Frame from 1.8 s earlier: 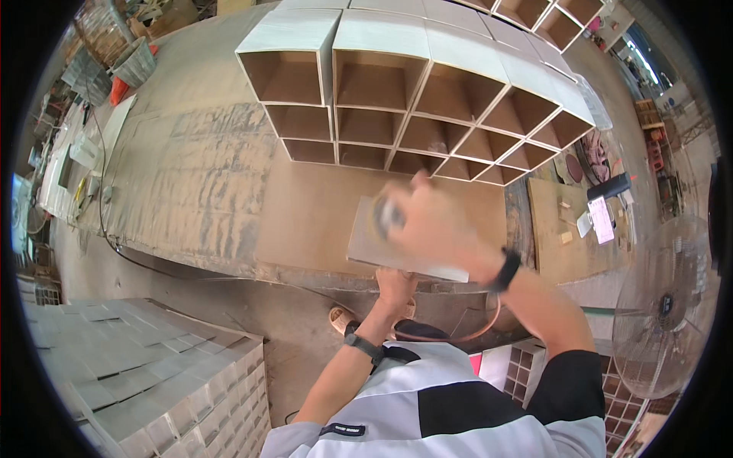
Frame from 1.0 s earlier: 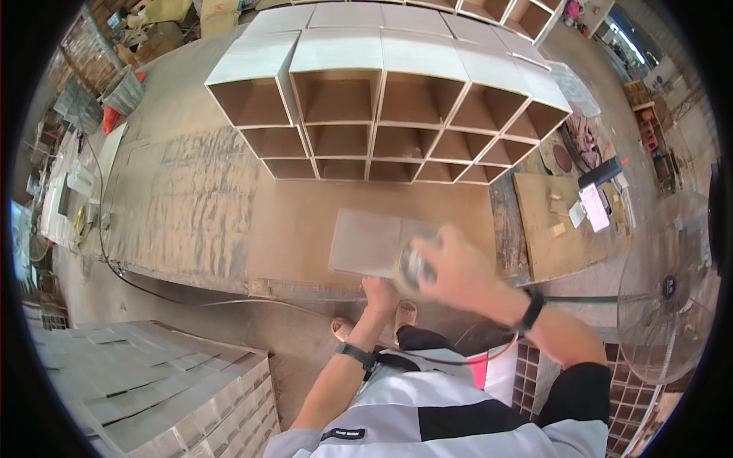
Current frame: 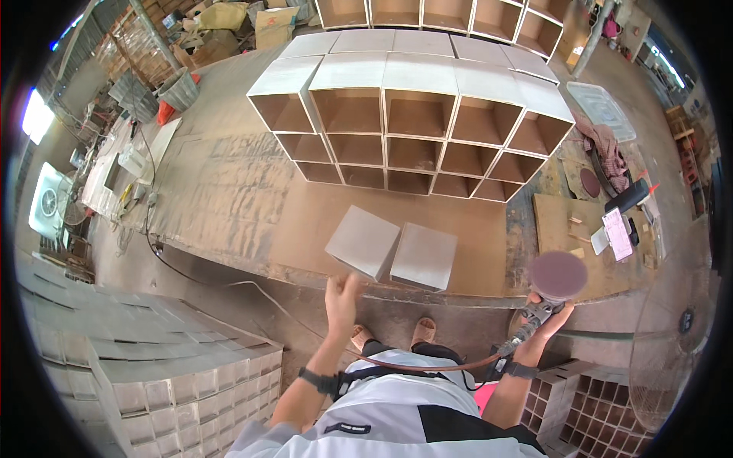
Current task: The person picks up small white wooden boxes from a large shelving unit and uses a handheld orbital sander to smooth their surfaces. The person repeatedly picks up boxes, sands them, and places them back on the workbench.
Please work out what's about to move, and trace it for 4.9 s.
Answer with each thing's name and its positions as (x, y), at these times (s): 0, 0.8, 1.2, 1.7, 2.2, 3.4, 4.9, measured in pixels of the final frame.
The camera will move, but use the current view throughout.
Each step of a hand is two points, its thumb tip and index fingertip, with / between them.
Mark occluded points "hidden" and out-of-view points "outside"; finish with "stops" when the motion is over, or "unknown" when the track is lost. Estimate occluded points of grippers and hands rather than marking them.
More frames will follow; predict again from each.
pneumatic orbital sander: (555, 283) (557, 276) (554, 268) (545, 266) (528, 229) (360, 251) (518, 236)
small white wooden box: (363, 242) (363, 242) (363, 242) (370, 235) (387, 248) (382, 236) (369, 247)
small white wooden box: (424, 256) (421, 254) (420, 254) (425, 254) (442, 254) (442, 251) (430, 255)
left hand: (360, 274)/(362, 275) (437, 293)/(433, 288) (382, 293)/(360, 272) (395, 271)/(395, 253) (414, 273)/(415, 259) (423, 266)/(419, 245) (401, 275)/(399, 263)
right hand: (568, 294)/(554, 285) (573, 286)/(556, 277) (569, 278)/(550, 273) (562, 275)/(544, 270) (554, 221)/(545, 209) (371, 244)/(369, 222) (521, 239)/(539, 212)

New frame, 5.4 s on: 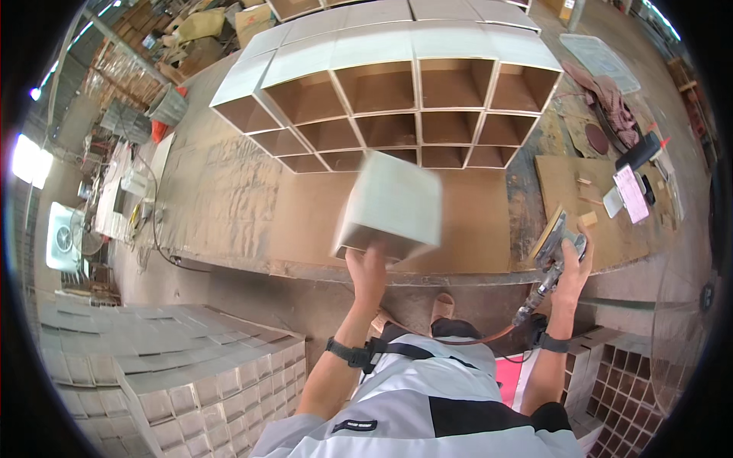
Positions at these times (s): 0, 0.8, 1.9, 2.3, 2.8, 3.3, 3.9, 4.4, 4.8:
pneumatic orbital sander: (558, 243) (394, 199) (352, 193) (383, 251) (399, 237) (529, 195) (551, 227) (536, 218) (554, 214)
small white wooden box: (373, 237) (415, 232) (430, 238) (424, 225) (423, 233) (406, 237) stops
small white wooden box: (395, 203) (347, 218) (359, 226) (354, 224) (357, 224) (345, 223) stops
left hand: (376, 237)/(380, 234) (391, 247)/(384, 232) (403, 257)/(399, 243) (398, 254)/(394, 238) (397, 250)/(393, 237) (406, 294)/(395, 277) (528, 289)/(515, 272) (519, 281)/(505, 262) (539, 276)/(534, 272)
right hand: (569, 242)/(578, 226) (403, 201)/(398, 161) (357, 200)/(350, 172) (399, 249)/(387, 217) (410, 242)/(405, 213) (537, 206)/(559, 171) (555, 251)/(527, 242) (529, 254)/(509, 250) (555, 246)/(537, 236)

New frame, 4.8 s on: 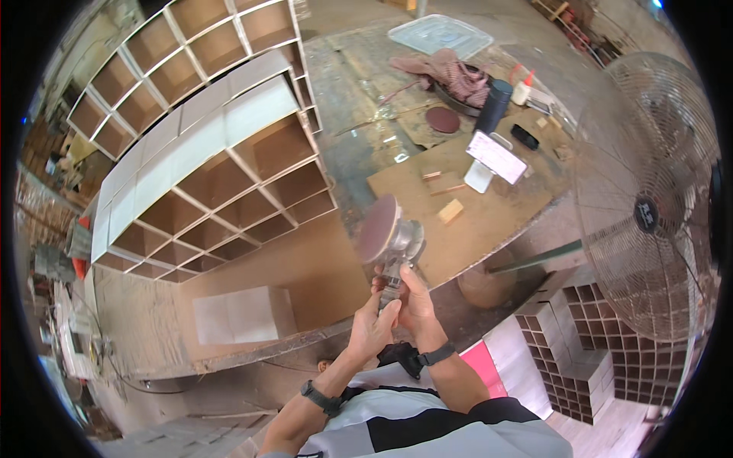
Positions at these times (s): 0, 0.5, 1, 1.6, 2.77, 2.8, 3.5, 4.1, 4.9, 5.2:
pneumatic orbital sander: (391, 236) (415, 211) (403, 133) (370, 141) (363, 148) stops
left hand: (397, 302)/(396, 297) (398, 325)/(394, 310) (341, 359)/(340, 352) (349, 347)/(347, 343) (355, 326)/(354, 303) (357, 323)/(357, 300) (403, 358)/(401, 355) (421, 360)/(421, 354) (419, 366)/(419, 360) (415, 366)/(415, 361)
right hand: (405, 266)/(388, 262) (418, 241)/(409, 237) (407, 149)/(419, 153) (371, 153)/(389, 142) (437, 239)/(444, 228) (454, 260)/(459, 251) (559, 253)/(567, 256) (561, 261)/(568, 263) (566, 258)/(571, 260) (567, 258)/(572, 260)

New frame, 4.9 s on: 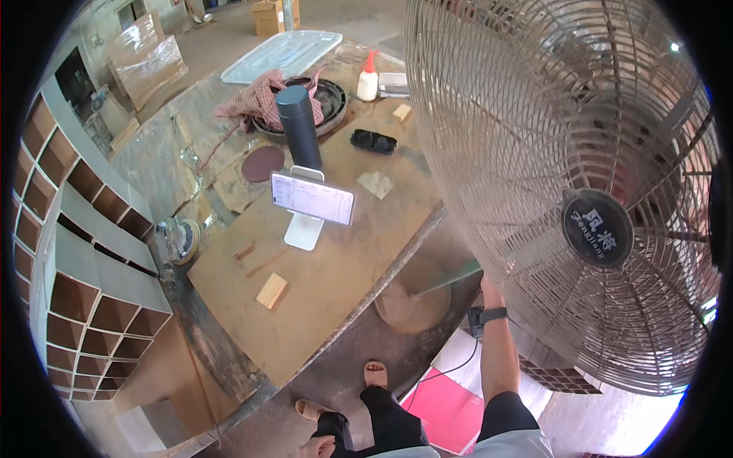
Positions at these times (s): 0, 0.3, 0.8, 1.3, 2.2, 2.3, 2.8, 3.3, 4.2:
small white wooden box: (160, 423) (160, 423) (160, 423) (160, 423) (160, 423) (160, 423) (167, 424) (137, 429) (117, 427)
small white wooden box: (133, 431) (133, 431) (133, 431) (133, 431) (133, 431) (133, 431) (138, 434) (117, 437) (145, 427)
left hand: (332, 446)/(333, 438) (332, 445)/(331, 438) (334, 444)/(333, 437) (333, 439)/(331, 430) outside outside (187, 444)/(175, 433) (155, 449)/(150, 440) (128, 439)/(126, 428)
right hand: (488, 264)/(498, 261) (490, 263)/(499, 260) (492, 259)/(500, 257) (490, 266)/(496, 265) (305, 419)/(298, 408) (251, 424)/(242, 412) (165, 400)/(162, 392) (177, 396)/(174, 387) (168, 409)/(171, 386)

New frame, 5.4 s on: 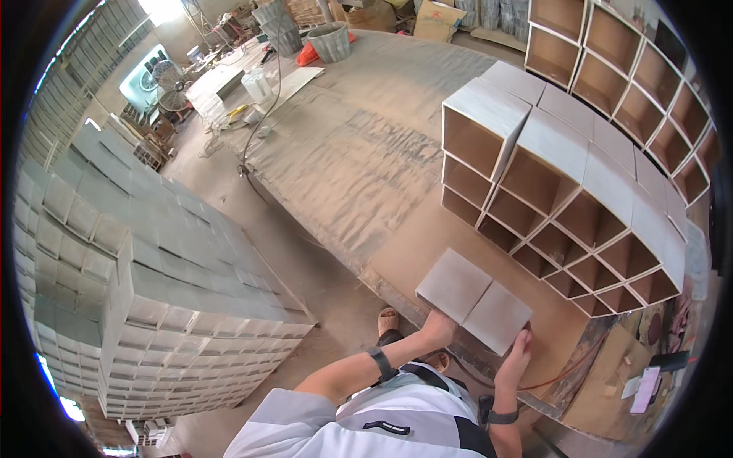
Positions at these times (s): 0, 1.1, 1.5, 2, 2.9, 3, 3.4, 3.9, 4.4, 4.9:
pneumatic orbital sander: (631, 300) (631, 300) (631, 300) (631, 300) (631, 300) (632, 293) (630, 297) (633, 393) (590, 431) (598, 419)
small white wooden box: (454, 286) (408, 133) (413, 129) (412, 123) hidden hidden hidden hidden hidden hidden
small white wooden box: (498, 318) (445, 150) (448, 148) (439, 139) hidden hidden hidden hidden hidden hidden
small white wooden box: (641, 243) (641, 243) (641, 243) (641, 243) (641, 243) (641, 243) (641, 243) (641, 243) (612, 216) (551, 310)
small white wooden box: (662, 273) (662, 273) (662, 273) (662, 273) (662, 273) (662, 273) (662, 273) (662, 273) (651, 255) (590, 359)
left hand: (455, 325)/(461, 313) (430, 155)/(424, 158) (430, 157)/(426, 157) (422, 154)/(419, 150) (480, 346)/(485, 339) (469, 350)/(473, 343) (420, 347)/(419, 337) (580, 322)/(591, 299) (636, 256)/(618, 248) (551, 350)/(561, 335)
right hand: (524, 332)/(525, 321) (487, 377)/(486, 372) (480, 373)/(480, 369) (477, 355)/(480, 352) (623, 307)/(634, 313) (623, 291)/(639, 295) (622, 285)/(639, 282) (627, 404)/(627, 392) (577, 445)/(580, 432) (590, 429)/(590, 418)

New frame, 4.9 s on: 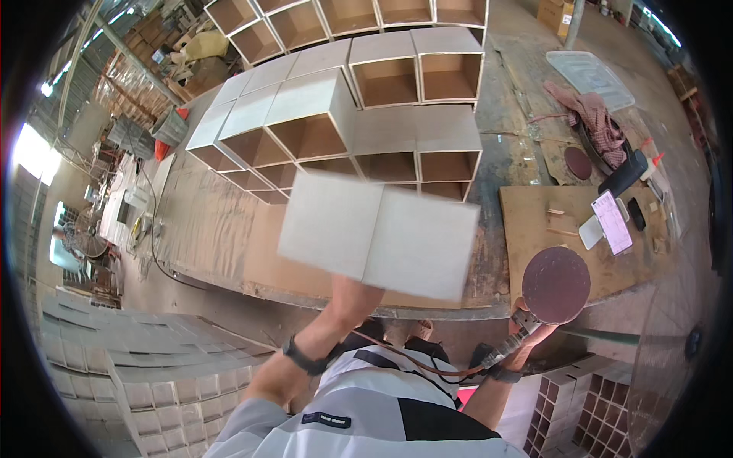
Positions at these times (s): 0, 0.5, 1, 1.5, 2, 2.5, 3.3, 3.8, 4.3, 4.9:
pneumatic orbital sander: (554, 291) (536, 268) (424, 245) (306, 263) (312, 258) (309, 260) (375, 244) (391, 231) (464, 244) (503, 301)
small white wooden box: (332, 226) (342, 260) (361, 261) (348, 255) (352, 258) (357, 259) (355, 260) (355, 258) (348, 253) (383, 268)
small white wooden box: (424, 244) (395, 256) (414, 255) (407, 251) (413, 253) (415, 254) (407, 256) (408, 256) (401, 251) (335, 234)
left hand: (385, 258)/(385, 240) (382, 290)/(376, 274) (395, 287)/(395, 276) (393, 277)/(389, 261) (398, 283)/(397, 264) (397, 282)/(395, 266) (388, 282)/(388, 272) (389, 285)/(388, 271) (385, 278)/(381, 273) (354, 269)/(366, 263)
right hand: (559, 305)/(549, 294) (564, 281)/(556, 263) (441, 262)/(477, 206) (326, 272)/(309, 240) (327, 251)/(322, 226) (322, 257)/(318, 234) (383, 253)/(385, 223) (391, 244)/(391, 215) (472, 241)/(490, 212) (510, 304)/(535, 284)

